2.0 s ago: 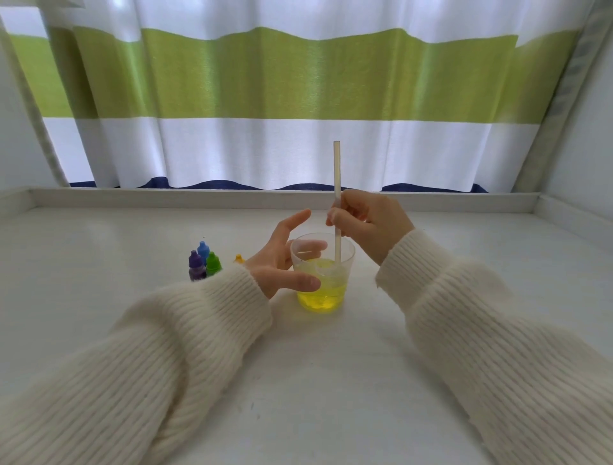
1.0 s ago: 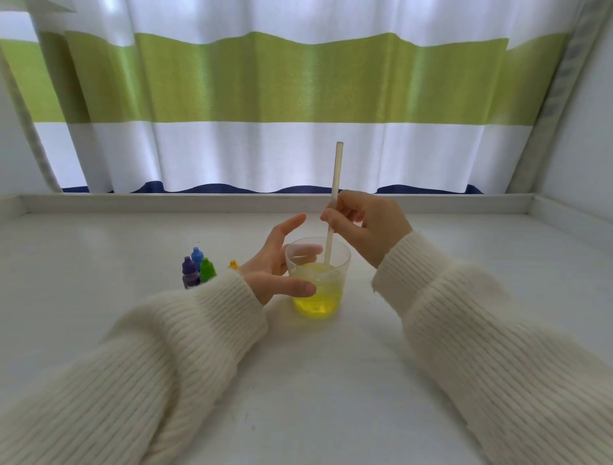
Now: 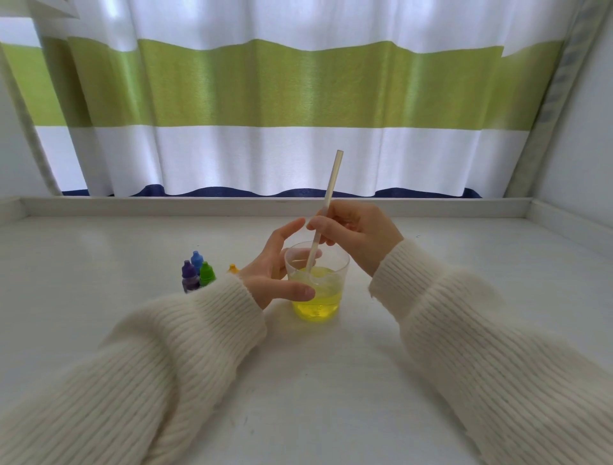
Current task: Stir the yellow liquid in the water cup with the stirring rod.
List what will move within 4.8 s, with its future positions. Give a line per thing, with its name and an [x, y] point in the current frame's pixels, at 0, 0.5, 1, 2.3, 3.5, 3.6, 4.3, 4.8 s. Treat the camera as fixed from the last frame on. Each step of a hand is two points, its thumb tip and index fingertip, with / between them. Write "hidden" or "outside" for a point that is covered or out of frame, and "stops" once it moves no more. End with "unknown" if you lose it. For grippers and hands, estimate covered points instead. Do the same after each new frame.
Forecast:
translucent stirring rod: [325, 213] [331, 212] [326, 216] [312, 217] [316, 218] [317, 219] [329, 216] [317, 220]
right hand: [312, 216]/[308, 223] [323, 214]/[322, 220] [316, 218]/[315, 228] [301, 235]/[302, 213] [306, 233]/[304, 222] [306, 232]/[305, 221] [320, 229]/[315, 221] [306, 235]/[303, 227]

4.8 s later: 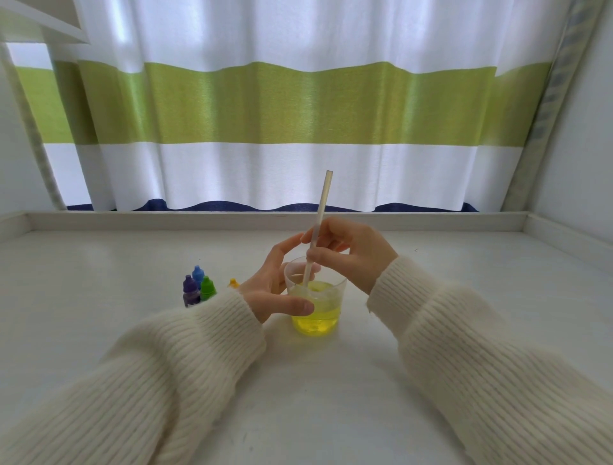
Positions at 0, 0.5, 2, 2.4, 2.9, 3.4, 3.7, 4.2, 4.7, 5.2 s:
translucent stirring rod: [316, 235] [329, 231] [327, 233] [318, 234] [326, 232] [322, 234] [318, 235] [329, 232] [319, 236] [322, 235]
right hand: [305, 250]/[302, 242] [323, 243]/[318, 237] [319, 246]/[317, 244] [308, 248]/[306, 241] [318, 240]/[315, 235] [312, 246]/[310, 241] [308, 245]/[306, 239] [320, 241]/[318, 236] [309, 248]/[307, 242] [312, 243]/[311, 236]

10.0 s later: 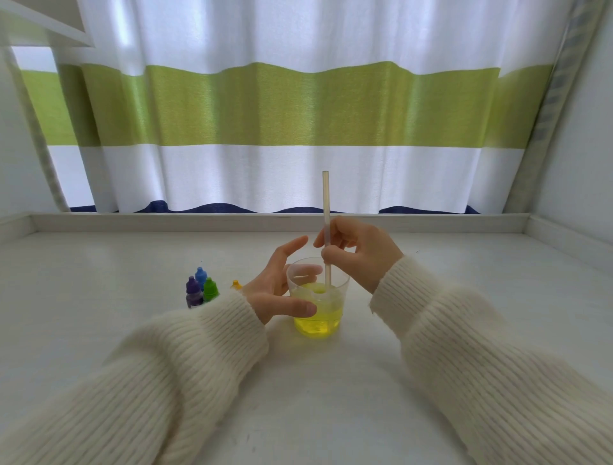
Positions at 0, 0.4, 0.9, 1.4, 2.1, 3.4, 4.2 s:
right hand: [320, 250]/[316, 248] [309, 253]/[306, 248] [312, 246]/[309, 241] [324, 248]/[321, 245] [307, 252]/[303, 247] [310, 255]/[306, 250] [323, 243]/[319, 239]

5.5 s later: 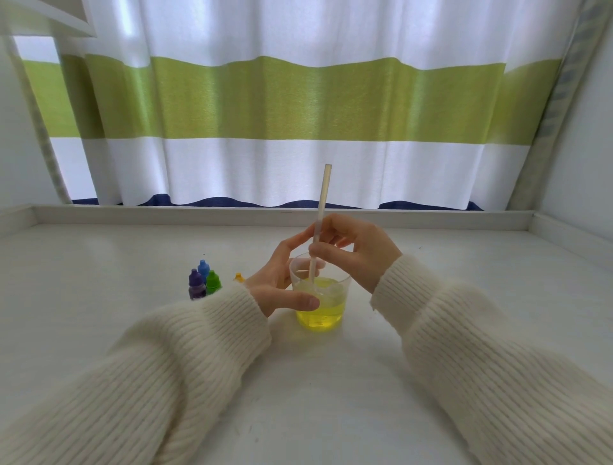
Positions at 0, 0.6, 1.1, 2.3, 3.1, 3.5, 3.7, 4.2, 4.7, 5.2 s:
translucent stirring rod: [318, 229] [333, 227] [322, 230] [328, 230] [330, 226] [331, 225] [327, 227] [327, 226] [331, 226] [324, 228]
right hand: [307, 244]/[306, 236] [326, 238]/[323, 234] [312, 245]/[308, 239] [319, 244]/[315, 239] [320, 236]/[318, 230] [322, 239]/[317, 234] [315, 239]/[313, 235] [316, 237]/[313, 231] [324, 241]/[318, 236] [312, 242]/[309, 236]

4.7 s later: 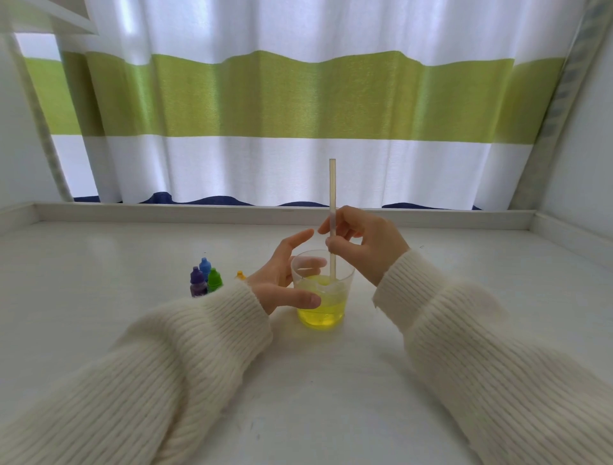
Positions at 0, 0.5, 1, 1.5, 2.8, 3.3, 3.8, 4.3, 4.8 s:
right hand: [325, 239]/[319, 234] [314, 240]/[311, 234] [324, 235]/[321, 231] [323, 241]/[316, 236] [324, 243]/[317, 240] [313, 240]/[310, 235] [330, 237]/[325, 232] [318, 244]/[314, 241] [314, 240]/[311, 233]

